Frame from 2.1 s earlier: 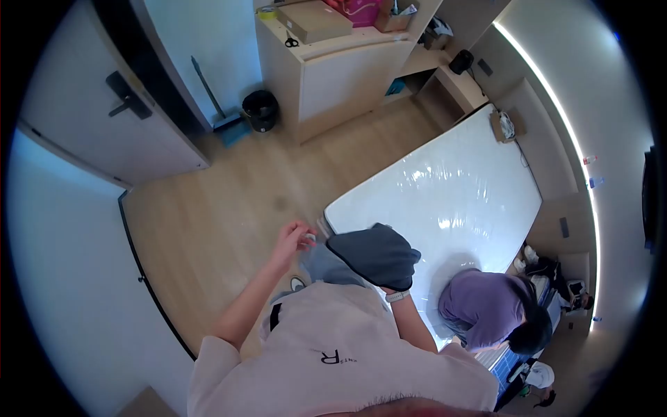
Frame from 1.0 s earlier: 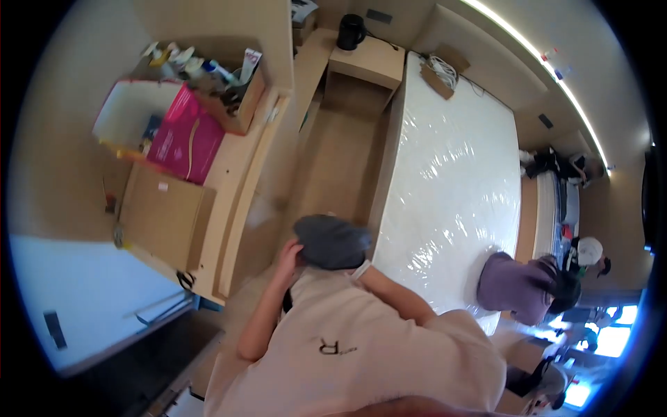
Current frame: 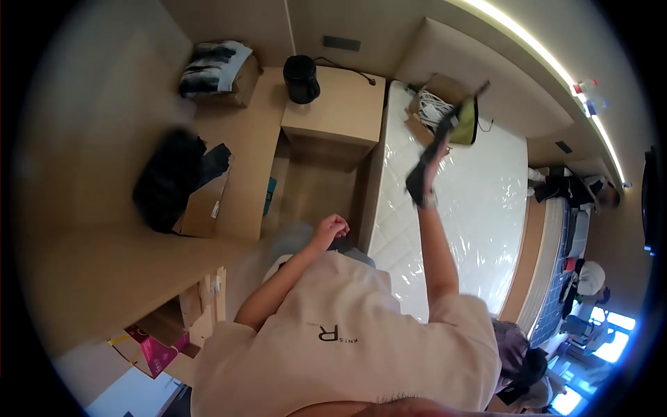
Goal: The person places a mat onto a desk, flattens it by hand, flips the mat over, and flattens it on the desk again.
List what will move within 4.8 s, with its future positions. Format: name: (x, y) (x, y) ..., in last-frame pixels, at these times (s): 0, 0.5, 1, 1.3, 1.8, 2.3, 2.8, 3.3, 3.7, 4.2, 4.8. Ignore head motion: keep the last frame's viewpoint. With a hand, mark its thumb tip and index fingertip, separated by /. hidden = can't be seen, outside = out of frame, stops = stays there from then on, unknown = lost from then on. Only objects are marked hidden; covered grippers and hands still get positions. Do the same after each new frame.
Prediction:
yellow-green and gray cloth mat: (450, 133) (354, 75) (356, 74) (358, 94) (351, 104) (351, 104) (351, 104) (351, 104) (351, 104) (355, 102) (360, 102)
black kettle power plug with cord: (372, 81) (372, 81) (372, 81) (372, 81) (372, 81) (325, 56) (282, 86) (287, 93) stops
left hand: (345, 224)/(346, 226) (328, 130)/(330, 131) (350, 113)/(350, 103) (345, 127)/(350, 116) (349, 134)/(347, 122) (333, 148)/(332, 144) (334, 139)/(330, 133) (332, 152)/(329, 147) (328, 139)/(325, 133) (350, 123)/(351, 110) (357, 119)/(355, 108)
right hand: (421, 151)/(432, 132) (349, 159)/(352, 159) (358, 113)/(359, 101) (361, 137)/(358, 125) (367, 82)/(372, 77) (317, 60)/(322, 53) (286, 89)/(286, 80) (288, 97)/(286, 87) (308, 90)/(304, 82) (352, 100)/(356, 93) (355, 98)/(357, 87)

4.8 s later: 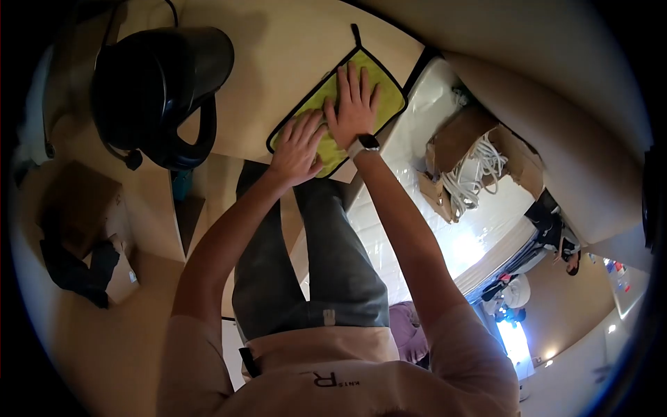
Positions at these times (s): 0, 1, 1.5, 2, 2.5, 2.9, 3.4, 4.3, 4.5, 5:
yellow-green and gray cloth mat: (337, 117) (330, 112) (337, 121) (349, 106) (345, 116) (356, 68) (333, 135) (336, 126) (341, 105) (357, 65)
left hand: (319, 156)/(322, 122) (325, 141)/(319, 103) (345, 140)/(319, 122) (341, 157)/(316, 144) (316, 134)/(284, 129) (301, 149)/(273, 149) (308, 147)/(286, 141) (320, 137)/(292, 132) (324, 142)/(293, 133) (327, 142)/(296, 131)
right hand: (328, 101)/(345, 67) (327, 96)/(338, 58) (322, 100)/(320, 66) (329, 97)/(333, 60) (317, 122)/(310, 91) (343, 49)/(354, 13) (311, 137)/(297, 112) (306, 132)/(294, 105) (320, 99)/(308, 69) (348, 42)/(356, 11)

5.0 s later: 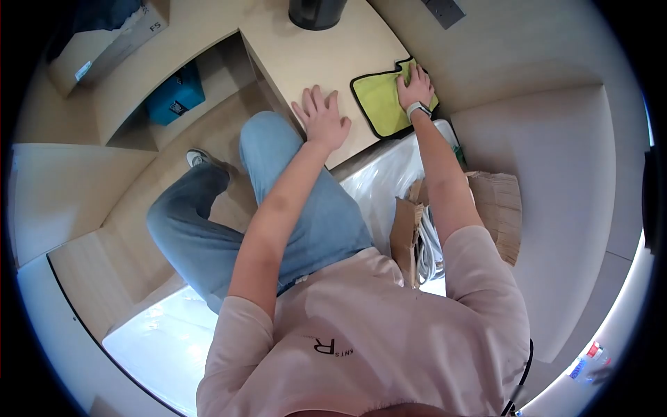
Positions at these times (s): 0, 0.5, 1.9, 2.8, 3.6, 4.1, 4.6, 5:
yellow-green and gray cloth mat: (391, 99) (393, 100) hidden (342, 118) stops

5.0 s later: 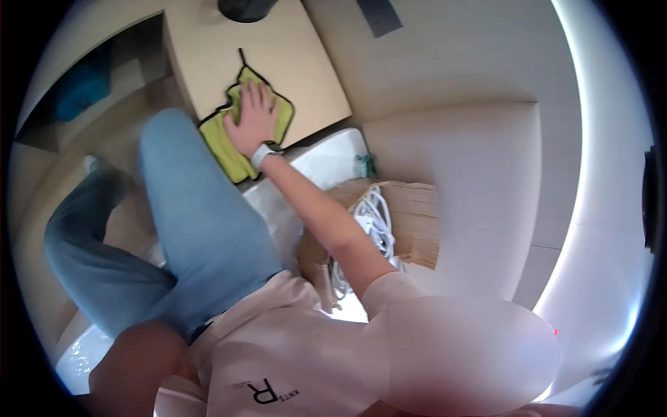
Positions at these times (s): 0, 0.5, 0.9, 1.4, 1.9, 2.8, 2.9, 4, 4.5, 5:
yellow-green and gray cloth mat: (246, 125) (247, 125) (247, 125) (272, 81) (277, 78) (287, 72) (282, 84) (258, 113) (290, 82) (301, 85)
right hand: (229, 115)/(246, 85) (228, 115)/(245, 84) (229, 115)/(246, 84) (281, 53)/(302, 42) unknown

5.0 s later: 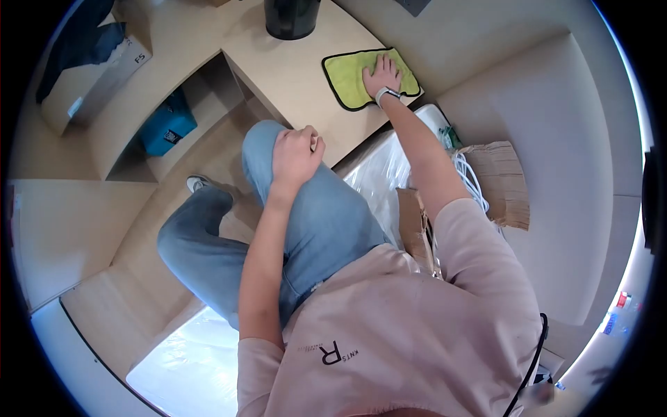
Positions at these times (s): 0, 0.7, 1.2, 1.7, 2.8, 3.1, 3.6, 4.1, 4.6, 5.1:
yellow-green and gray cloth mat: (369, 77) (375, 82) (352, 100) (375, 78) (382, 78) (332, 119) (379, 85) (363, 91) (380, 83) (370, 72)
left hand: (319, 141)/(315, 140) (318, 143)/(316, 142) (319, 140)/(315, 133) (316, 144)/(313, 137) (325, 135)/(311, 108) (330, 120)/(313, 95) (327, 127)/(316, 100) (324, 133)/(310, 107) (324, 134)/(312, 111) (326, 132)/(317, 115)
right hand: (365, 68)/(380, 54) (374, 71)/(379, 50) (334, 112)/(337, 84) (369, 72)/(384, 56) (372, 71)/(384, 57) (317, 135)/(312, 110) (363, 84)/(376, 72) (363, 83)/(372, 63) (379, 74)/(392, 57) (365, 59)/(373, 40)

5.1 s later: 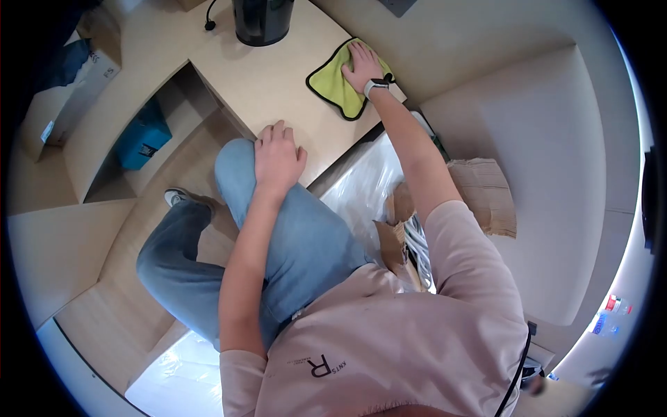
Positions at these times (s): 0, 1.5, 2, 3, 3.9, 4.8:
yellow-green and gray cloth mat: (348, 78) (356, 87) (332, 118) (347, 78) (316, 44) (362, 91)
left hand: (298, 150)/(288, 131) (289, 156)/(284, 146) (299, 146)/(285, 125) (298, 153)/(294, 144) (302, 146)/(294, 135) (287, 169)/(280, 158)
right hand: (342, 64)/(351, 42) (355, 82)/(368, 61) (310, 130)/(323, 99) (346, 68)/(358, 47) (315, 25)/(320, 10) (368, 88)/(383, 72)

